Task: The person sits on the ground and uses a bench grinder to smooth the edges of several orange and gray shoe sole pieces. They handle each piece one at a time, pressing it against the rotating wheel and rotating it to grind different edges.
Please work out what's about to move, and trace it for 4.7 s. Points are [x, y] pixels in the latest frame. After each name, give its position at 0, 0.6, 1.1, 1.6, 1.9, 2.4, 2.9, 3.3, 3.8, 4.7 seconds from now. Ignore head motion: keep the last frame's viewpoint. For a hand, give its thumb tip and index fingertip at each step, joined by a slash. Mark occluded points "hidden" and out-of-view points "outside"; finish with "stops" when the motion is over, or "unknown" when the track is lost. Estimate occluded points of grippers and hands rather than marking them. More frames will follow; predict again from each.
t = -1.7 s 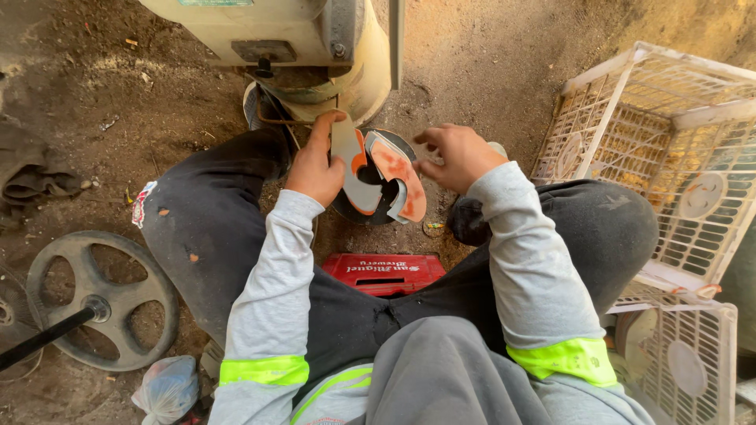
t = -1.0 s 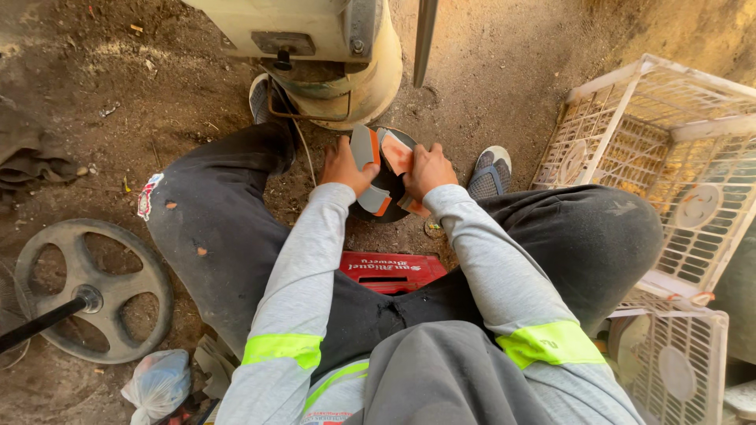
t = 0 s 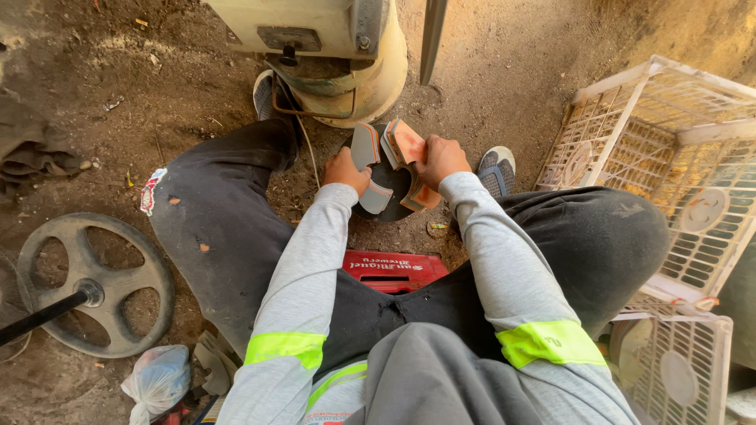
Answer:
pale orange scuffed curved sole piece: [415, 156] [408, 153] [421, 139] [438, 126] [468, 112] [450, 137] [449, 131] [460, 152] stops
gray curved sole piece: [363, 156] [361, 154] [362, 154] [362, 153] [358, 157] [359, 148] [358, 151] [360, 150] [350, 148] [403, 172]
left hand: [368, 170]/[350, 154] [367, 169]/[349, 154] [366, 168]/[350, 156] [366, 169]/[349, 154] [364, 171]/[346, 155] [364, 164]/[343, 142] [365, 164]/[347, 149] [366, 158]/[353, 145] [357, 159]/[344, 145] [392, 174]/[340, 114]
right hand: [419, 160]/[428, 150] [410, 158]/[423, 147] [423, 147]/[433, 130] [430, 137]/[441, 121] [466, 121]/[477, 104] [447, 149]/[464, 139] [448, 128]/[477, 121] [463, 91]/[476, 84] [406, 176]/[424, 156] [440, 169]/[445, 174]

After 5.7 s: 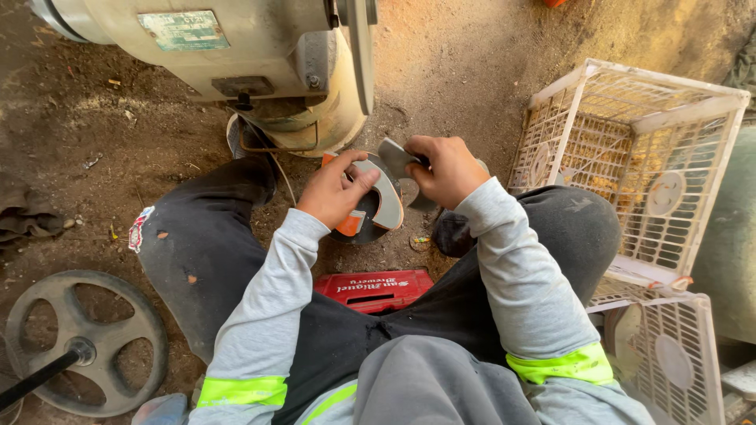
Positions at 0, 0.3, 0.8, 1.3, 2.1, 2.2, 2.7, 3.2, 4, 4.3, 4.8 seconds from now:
gray curved sole piece: [402, 169] [401, 167] [375, 180] [336, 180] [382, 106] [379, 95] [374, 94] [392, 125] [372, 111] [382, 116] [374, 100]
left hand: [376, 175]/[367, 157] [357, 152]/[369, 155] [364, 167]/[366, 157] [324, 155]/[334, 145] [396, 164]/[396, 142] [392, 153]/[394, 141] [392, 151]/[393, 145] [393, 187]/[385, 153] [389, 176]/[385, 157] [389, 179]/[378, 148] [389, 160]/[389, 148]
right hand: [412, 171]/[409, 160] [409, 167]/[408, 156] [365, 183]/[373, 170] [344, 223]/[354, 191] [393, 103]/[386, 83] [395, 100]/[381, 70] [393, 102]/[374, 66] [414, 115]/[392, 97] [394, 125]/[371, 80] [409, 115]/[385, 97] [393, 119]/[372, 79]

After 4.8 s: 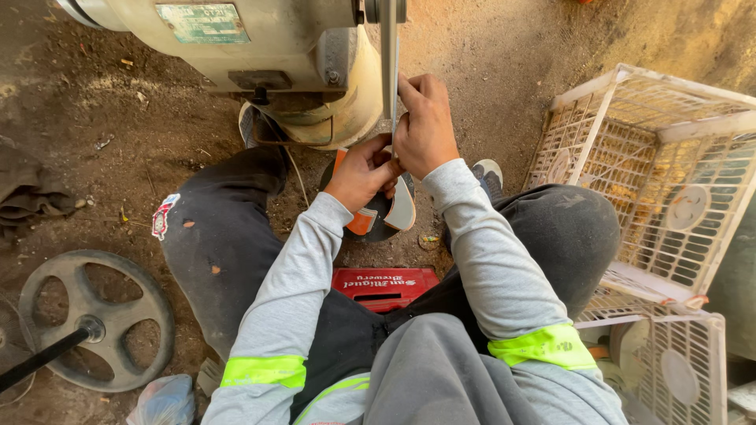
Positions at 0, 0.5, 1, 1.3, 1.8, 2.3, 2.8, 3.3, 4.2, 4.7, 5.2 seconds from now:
gray curved sole piece: [395, 100] [402, 109] [394, 104] [406, 138] [397, 87] [401, 159] [415, 153] [394, 103] [396, 114] [401, 123] [392, 119]
left hand: [407, 162]/[407, 149] [414, 177]/[408, 151] [407, 165]/[405, 151] [399, 192]/[388, 156] [411, 147]/[409, 136] [413, 220]/[392, 195] [410, 200]/[394, 151] [405, 146]/[412, 134] [404, 157]/[413, 145] [410, 181]/[399, 149] [404, 172]/[401, 147]
right hand: [414, 120]/[394, 79] [425, 111]/[406, 90] [414, 120]/[396, 79] [432, 134]/[413, 121] [420, 95]/[398, 53] [420, 185]/[407, 150] [435, 124]/[431, 115] [422, 102]/[396, 62] [419, 111]/[396, 82] [431, 117]/[407, 102] [420, 122]/[394, 104]

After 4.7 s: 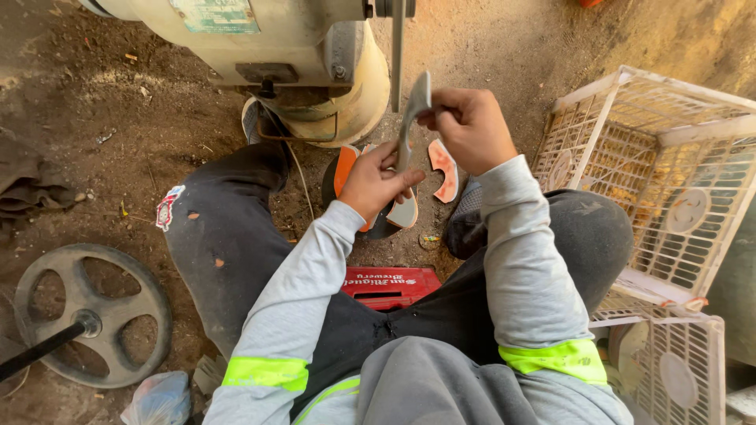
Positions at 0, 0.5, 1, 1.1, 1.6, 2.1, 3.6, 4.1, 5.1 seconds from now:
gray curved sole piece: [411, 116] [396, 113] [397, 116] [396, 116] [400, 139] [412, 136] [412, 105] [429, 91] [407, 179]
left hand: [418, 175]/[407, 143] [413, 166]/[409, 141] [412, 157]/[418, 142] [408, 159]/[414, 144] [402, 180]/[380, 137] [413, 181]/[407, 148] [404, 177]/[405, 160] [419, 157]/[420, 138] [353, 159]/[335, 143]
right hand: [442, 110]/[419, 94] [431, 115]/[404, 96] [424, 107]/[404, 90] [424, 114]/[403, 93] [463, 108]/[437, 102] [453, 105]/[426, 99] [429, 134]/[400, 99] [436, 110]/[417, 75] [414, 169]/[403, 155]

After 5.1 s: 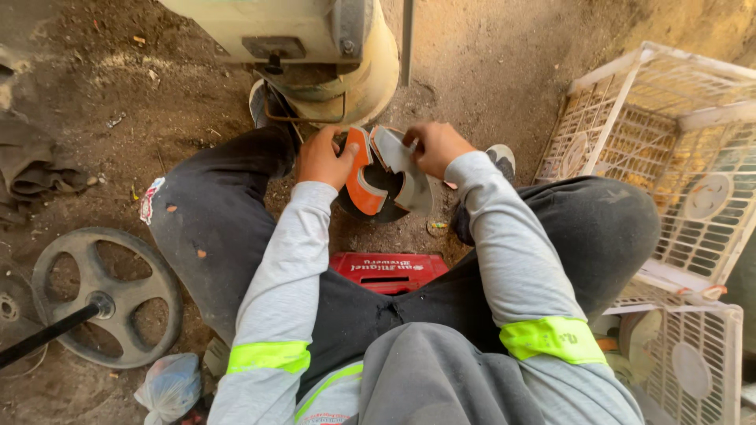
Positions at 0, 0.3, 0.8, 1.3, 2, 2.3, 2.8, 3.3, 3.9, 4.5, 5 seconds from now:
bright orange curved sole piece: [354, 171] [357, 162] [352, 172] [370, 176] [409, 71] [408, 70] [419, 104] [429, 106] [410, 82] [414, 72] [407, 96]
left hand: [356, 146]/[338, 130] [372, 161]/[341, 129] [359, 152]/[326, 121] [362, 144]/[346, 139] [415, 138]/[420, 133] [415, 139]/[422, 133] [414, 165]/[412, 147] [414, 163]/[410, 139] [413, 140]/[419, 143] [422, 123]/[423, 134] [410, 151]/[413, 161]
right hand: [419, 157]/[408, 142] [418, 153]/[408, 143] [405, 156]/[406, 143] [400, 171]/[398, 157] [429, 60]/[415, 38] [433, 67]/[412, 35] [446, 83]/[427, 71] [458, 85]/[438, 74] [432, 82]/[415, 45] [438, 71]/[419, 32] [429, 105]/[411, 58]

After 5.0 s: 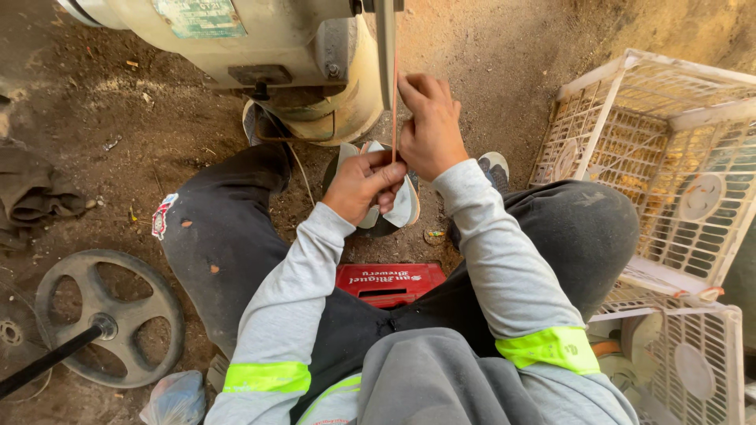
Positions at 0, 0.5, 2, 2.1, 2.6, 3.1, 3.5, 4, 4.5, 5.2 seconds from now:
bright orange curved sole piece: [395, 112] [409, 104] [403, 74] [401, 82] [402, 130] [399, 93] [399, 129] [395, 89] [411, 136] [409, 136]
left hand: [400, 167]/[404, 176] [409, 167]/[413, 158] [424, 137]/[420, 120] [419, 143]/[419, 123] [413, 188]/[387, 146] [421, 158]/[415, 133] [407, 187]/[378, 146] [416, 152]/[413, 132] [408, 197]/[383, 152] [399, 195]/[379, 142]
right hand: [417, 121]/[397, 75] [428, 102]/[410, 70] [428, 84]/[406, 42] [428, 92]/[405, 45] [446, 127]/[423, 124] [425, 98]/[401, 60] [444, 132]/[426, 126] [419, 96]/[394, 61] [437, 138]/[429, 127] [462, 134]/[444, 125]

